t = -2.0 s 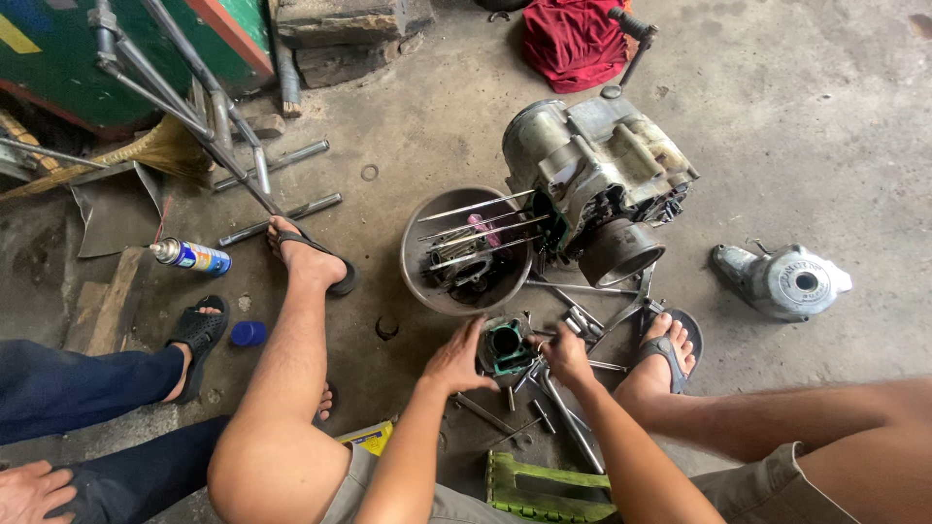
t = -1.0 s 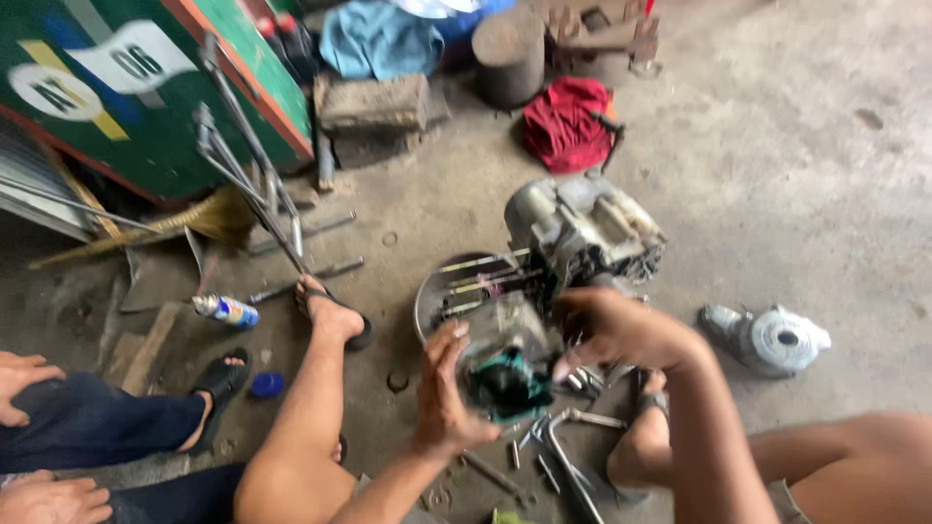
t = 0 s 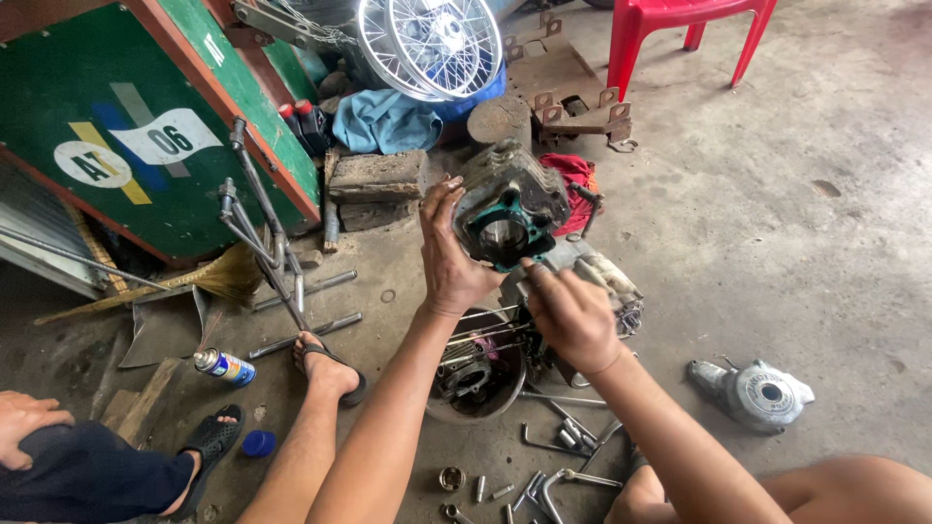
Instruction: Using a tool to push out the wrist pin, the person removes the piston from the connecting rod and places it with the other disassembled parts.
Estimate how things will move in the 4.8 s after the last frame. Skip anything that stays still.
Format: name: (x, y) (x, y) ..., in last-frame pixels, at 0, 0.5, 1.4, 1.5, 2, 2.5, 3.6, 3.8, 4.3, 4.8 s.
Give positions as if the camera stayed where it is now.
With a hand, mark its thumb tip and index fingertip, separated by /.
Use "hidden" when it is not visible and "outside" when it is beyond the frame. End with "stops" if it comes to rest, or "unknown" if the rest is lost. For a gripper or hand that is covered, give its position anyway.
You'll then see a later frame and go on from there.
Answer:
finned cylinder barrel with green gasket: (510, 215) (511, 229) (506, 233) (507, 232) (507, 233) (504, 244) (461, 281) (459, 284) (451, 292) (464, 300)
thin piston ring: hidden hidden hidden hidden hidden hidden hidden hidden (477, 345) (469, 315)
left hand: (518, 239)/(462, 192) (521, 263)/(468, 212) (508, 272)/(463, 214) (506, 274)/(463, 214) (504, 276)/(467, 217) (505, 278)/(464, 225) (475, 308)/(425, 260) (478, 314)/(420, 268) (468, 318)/(411, 276) (479, 332)/(433, 277)
right hand: (530, 286)/(527, 268) (523, 284)/(519, 264) (515, 285)/(506, 267) (506, 291)/(499, 272) (510, 296)/(506, 260) (513, 296)/(497, 273) (493, 392)/(497, 381) (505, 396)/(504, 394) (476, 337)/(474, 337) (481, 336)/(476, 320)

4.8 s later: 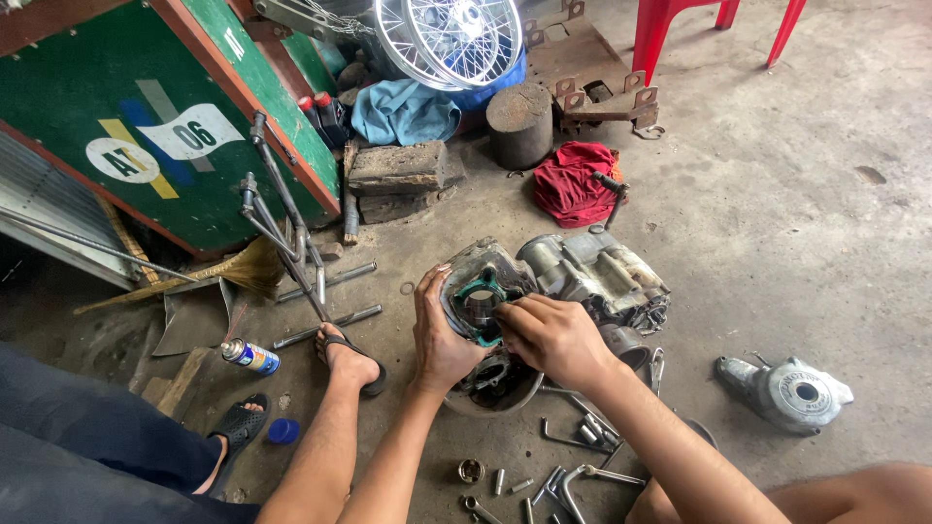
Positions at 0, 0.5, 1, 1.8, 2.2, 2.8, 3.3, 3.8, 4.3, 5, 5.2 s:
finned cylinder barrel with green gasket: (482, 294) (485, 297) (480, 298) (479, 292) (476, 290) (476, 287) (477, 288) (478, 286) (486, 259) (494, 247) (494, 246)
thin piston ring: (488, 310) (486, 313) (477, 316) (475, 308) (472, 309) (470, 306) (470, 307) (472, 307) (480, 285) (486, 270) (486, 269)
left hand: (498, 326)/(451, 271) (505, 323)/(452, 276) (494, 324)/(445, 283) (480, 321)/(441, 274) (478, 321)/(438, 277) (488, 311)/(437, 273) (477, 319)/(436, 276) (480, 317)/(440, 277) (489, 285)/(440, 254) (498, 276)/(445, 242) (500, 273)/(446, 241)
right hand: (500, 331)/(494, 315) (503, 332)/(505, 325) (491, 340)/(490, 334) (497, 338)/(483, 328) (492, 333)/(480, 326) (494, 330)/(486, 322) (498, 327)/(479, 327) (497, 326)/(481, 326) (493, 308)/(487, 307) (503, 295)/(503, 276) (503, 293)/(500, 282)

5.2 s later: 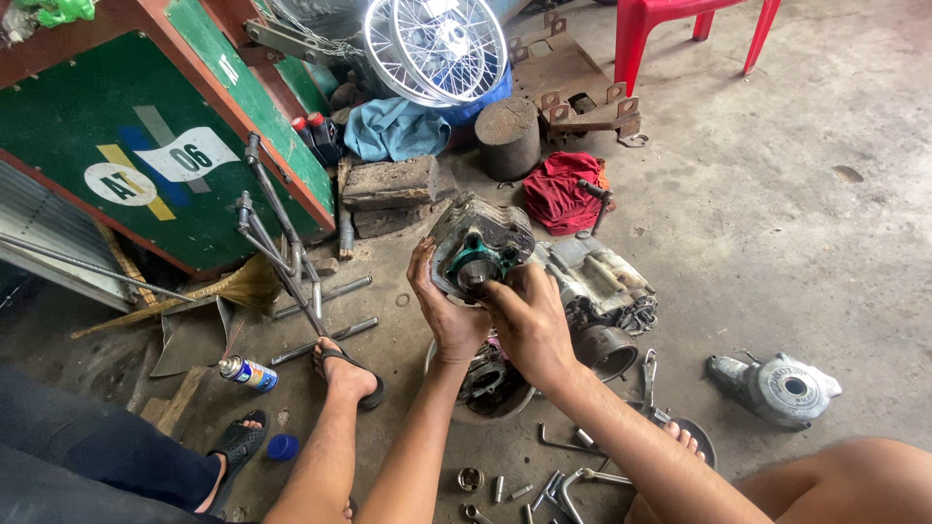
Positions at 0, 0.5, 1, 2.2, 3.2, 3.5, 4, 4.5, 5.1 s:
finned cylinder barrel with green gasket: (479, 252) (477, 251) (468, 268) (356, 399) (427, 269) (494, 243) (491, 243) (486, 251) (475, 253)
metal piston: (470, 479) (470, 479) (470, 479) hidden (511, 359) (549, 355) (547, 357) (548, 359) (536, 370)
thin piston ring: (473, 275) (474, 273) (468, 289) (503, 442) stops
left hand: (486, 277)/(432, 249) (473, 283)/(430, 250) (468, 293)/(424, 266) (389, 413)/(311, 401) (447, 310)/(361, 288) (520, 279)/(409, 261) (520, 284)/(409, 268) (524, 301)/(404, 278) (512, 299)/(389, 281)
right hand: (489, 296)/(485, 285) (501, 297)/(480, 295) (469, 314)/(477, 303) (467, 491)/(456, 475) (519, 369)/(527, 300) (564, 373)/(591, 293) (564, 376)/(583, 290) (564, 377)/(580, 296) (554, 390)/(566, 297)

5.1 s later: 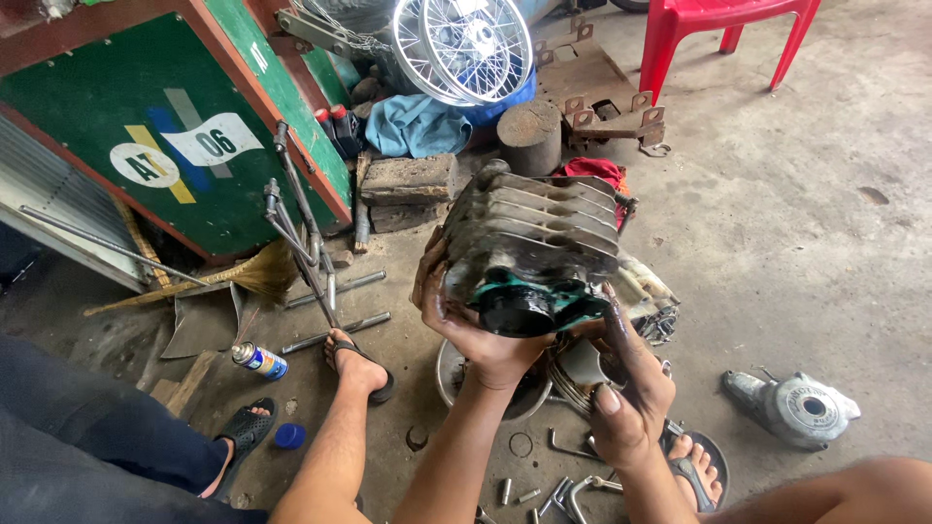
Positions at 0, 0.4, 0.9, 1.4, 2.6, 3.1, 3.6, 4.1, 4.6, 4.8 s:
finned cylinder barrel with green gasket: (532, 250) (527, 250) (526, 255) (527, 264) (490, 273) (470, 307) (453, 344) (447, 386) (455, 448) (455, 453)
metal piston: (578, 373) (579, 377) (581, 383) (587, 381) (533, 374) (538, 381) (492, 394) (498, 366) (490, 431) (512, 465)
left hand: (564, 299)/(444, 273) (578, 308)/(441, 269) (589, 315)/(444, 267) (585, 314)/(455, 263) (469, 260)/(530, 244) (417, 337)/(480, 255) (438, 381)/(450, 290) (405, 419)/(437, 329) (440, 482)/(446, 405) (444, 478)/(444, 416)
right hand: (605, 394)/(614, 300) (602, 402)/(609, 297) (602, 408)/(600, 302) (608, 399)/(601, 298) (532, 363)/(529, 304) (538, 378)/(514, 348) (498, 404)/(464, 363) (504, 396)/(500, 337) (491, 462)/(485, 426) (514, 475)/(517, 454)

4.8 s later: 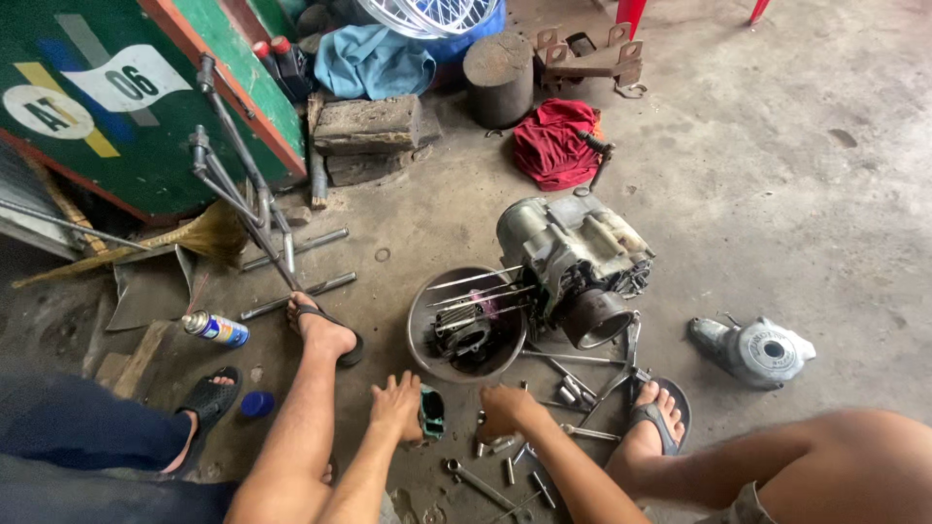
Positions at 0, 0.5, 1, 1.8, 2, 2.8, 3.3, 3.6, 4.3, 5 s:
finned cylinder barrel with green gasket: (428, 412) (427, 404) (421, 405) (421, 405) (422, 398) (373, 381) (386, 357) stops
metal piston: (485, 424) (493, 398) (489, 403) (462, 411) (466, 422) (465, 431) (462, 408) (443, 394) (378, 359) (379, 352)
left hand: (417, 439)/(414, 378) (418, 425)/(410, 374) (451, 349)/(427, 314) (430, 351)/(417, 322) (422, 424)/(402, 360) (392, 373)/(344, 388) (379, 392)/(373, 392) (426, 389)/(414, 391) (309, 294)/(285, 317) (444, 458)/(438, 457)
right hand: (486, 434)/(489, 412) (493, 414)/(498, 391) (494, 409)/(504, 395) (447, 419)/(467, 405) (449, 428)/(469, 418) (444, 439)/(465, 423) (444, 417)/(457, 397) (431, 410)/(444, 386) (488, 412)/(493, 399) (502, 459)/(498, 458)

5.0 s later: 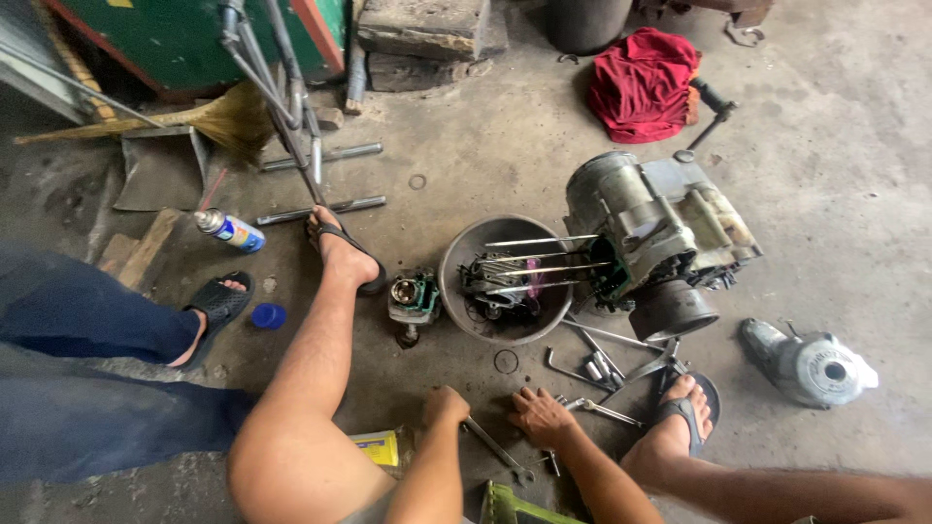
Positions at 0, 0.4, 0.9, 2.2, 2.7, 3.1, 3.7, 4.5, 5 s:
finned metal cylinder head: (495, 284) (495, 284) (495, 284) (491, 285) (490, 337) (480, 353) (458, 369) (449, 375) (446, 367)
small pink rag: (533, 277) (533, 277) (533, 277) (533, 277) (525, 311) (524, 319) (567, 361) (450, 446) (450, 446)
L-shaped socket wrench: hidden (588, 478) (610, 465) hidden hidden hidden hidden hidden hidden
left hand: (459, 411)/(452, 408) (511, 421)/(519, 420) (600, 441)/(598, 444) (488, 270)/(466, 274) (482, 357)/(482, 303) (467, 377)/(463, 317) (444, 398)/(450, 338) (419, 365)/(437, 327) (330, 209)/(325, 217)
right hand: (520, 425)/(514, 421) (575, 423)/(556, 411) (605, 388)/(604, 394) (560, 368)/(560, 367) (518, 321)/(525, 311) (526, 313)/(530, 314) (570, 353)/(575, 346) (476, 425)/(478, 405) (493, 348)/(492, 355)

